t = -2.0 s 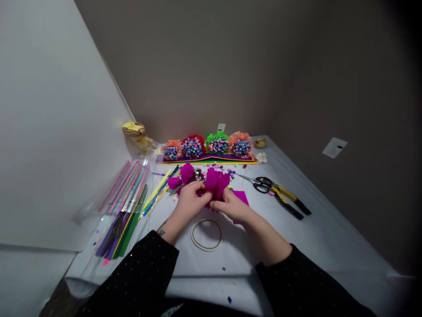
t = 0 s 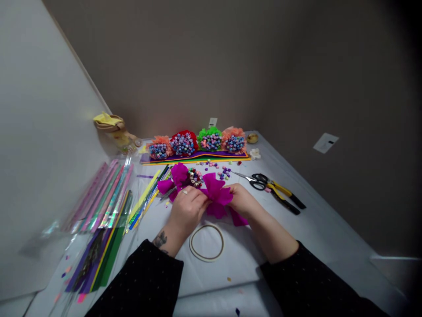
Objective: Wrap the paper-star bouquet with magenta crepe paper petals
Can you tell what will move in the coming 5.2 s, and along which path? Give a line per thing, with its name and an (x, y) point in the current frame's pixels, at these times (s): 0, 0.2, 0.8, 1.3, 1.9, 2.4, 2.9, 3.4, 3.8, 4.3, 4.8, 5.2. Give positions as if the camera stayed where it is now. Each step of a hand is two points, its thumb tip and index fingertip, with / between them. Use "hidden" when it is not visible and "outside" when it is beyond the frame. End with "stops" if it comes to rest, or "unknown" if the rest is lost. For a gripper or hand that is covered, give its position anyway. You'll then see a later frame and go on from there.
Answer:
pleated magenta crepe paper petal: (217, 195) (215, 192) (221, 191) (225, 194) (219, 193) (211, 191) (205, 190) (205, 192) (210, 186) stops
left hand: (209, 200)/(208, 202) (208, 198)/(207, 202) (203, 193)/(201, 200) (207, 196)/(205, 195) (209, 198)/(211, 199) (214, 200)/(210, 197) (211, 197)/(208, 194) (209, 196)/(205, 196) (210, 197)/(212, 197) (203, 196)/(206, 195) (208, 197)/(209, 195) (207, 197)/(207, 197)
right hand: (211, 202)/(216, 204) (212, 201)/(215, 201) (218, 196)/(216, 189) (225, 196)/(211, 181) (215, 199)/(215, 192) (214, 198)/(217, 199) (211, 197)/(207, 191) (209, 204)/(208, 202) (213, 196)/(215, 196) (210, 195)/(210, 198) (212, 196)/(211, 196) (214, 195)/(216, 191)

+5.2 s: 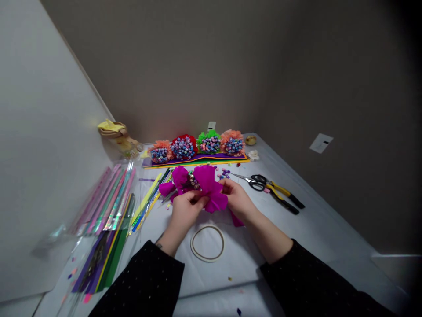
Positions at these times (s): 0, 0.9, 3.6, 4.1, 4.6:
pleated magenta crepe paper petal: (210, 188) (210, 186) (209, 207) (212, 186) (209, 191)
left hand: (207, 199)/(207, 198) (208, 198)/(208, 199) (193, 191)/(192, 185) (208, 201)/(210, 198) (208, 198)/(207, 203)
right hand: (214, 196)/(216, 193) (209, 196)/(212, 193) (212, 215)/(212, 211) (211, 198)/(213, 199) (215, 194)/(213, 196)

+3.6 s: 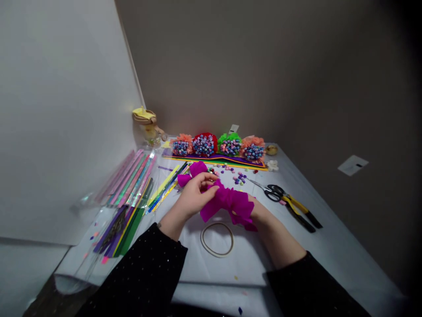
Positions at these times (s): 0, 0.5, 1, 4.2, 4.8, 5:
pleated magenta crepe paper petal: (228, 202) (232, 183) (228, 188) (251, 196) (267, 173) (267, 186)
left hand: (216, 184)/(214, 178) (227, 196)/(229, 194) (226, 194)/(224, 198) (212, 182)/(212, 186) (219, 223)/(217, 220) (218, 221)/(217, 222)
right hand: (229, 211)/(227, 207) (230, 195)/(230, 196) (233, 191)/(231, 193) unknown

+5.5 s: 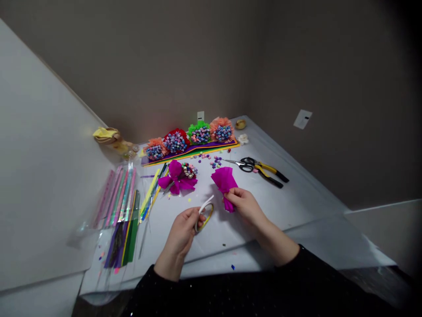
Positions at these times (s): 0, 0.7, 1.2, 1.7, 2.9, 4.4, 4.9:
pleated magenta crepe paper petal: (226, 185) (214, 188) (211, 190) (210, 193) (210, 194) (180, 210) (184, 208)
thin white tape roll: (204, 215) (210, 207) (207, 207) (202, 208) (198, 209) hidden hidden
left hand: (200, 209)/(204, 212) (207, 210)/(205, 213) (210, 205)/(207, 206) (210, 204)/(208, 206) (208, 203)/(206, 205) (191, 224)/(187, 217) (196, 222)/(192, 216)
right hand: (224, 194)/(230, 202) (215, 198)/(220, 204) (213, 200)/(218, 206) (212, 202)/(218, 208) (212, 199)/(215, 206) (194, 216)/(190, 213) (197, 212)/(198, 214)

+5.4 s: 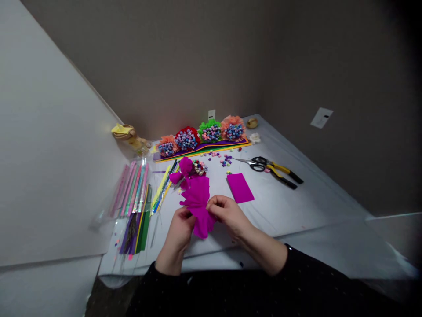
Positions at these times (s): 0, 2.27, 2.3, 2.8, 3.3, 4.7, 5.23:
pleated magenta crepe paper petal: (198, 204) (196, 202) (197, 202) (214, 200) (214, 196) (182, 187) (198, 198)
thin white tape roll: hidden (213, 226) (215, 226) (219, 232) (219, 231) (218, 219) (216, 225)
left hand: (205, 215)/(204, 211) (198, 216)/(195, 213) (198, 216)/(195, 213) (203, 209)/(203, 216) (209, 211)/(212, 213) (192, 202)/(190, 197) (208, 205)/(208, 202)
right hand: (207, 208)/(209, 209) (208, 220)/(212, 225) (209, 220)/(213, 224) (214, 216)/(216, 220) (216, 210)/(215, 210) (217, 202)/(217, 202) (227, 213)/(223, 209)

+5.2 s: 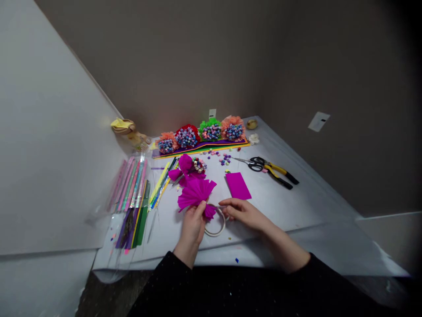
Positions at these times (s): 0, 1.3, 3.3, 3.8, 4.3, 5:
pleated magenta crepe paper petal: (197, 195) (243, 191) (223, 156) (212, 165) (221, 165) (220, 165)
paper-star bouquet with magenta petals: (188, 166) (189, 170) (189, 161) (197, 164) (206, 166) (204, 161)
left hand: (206, 201)/(206, 199) (178, 170)/(177, 168) (195, 170)/(188, 165) unknown
right hand: (225, 209)/(220, 206) (241, 202)/(244, 201) (225, 163)/(226, 168) (213, 171)/(210, 170) (210, 174)/(210, 169) (211, 173)/(213, 171)

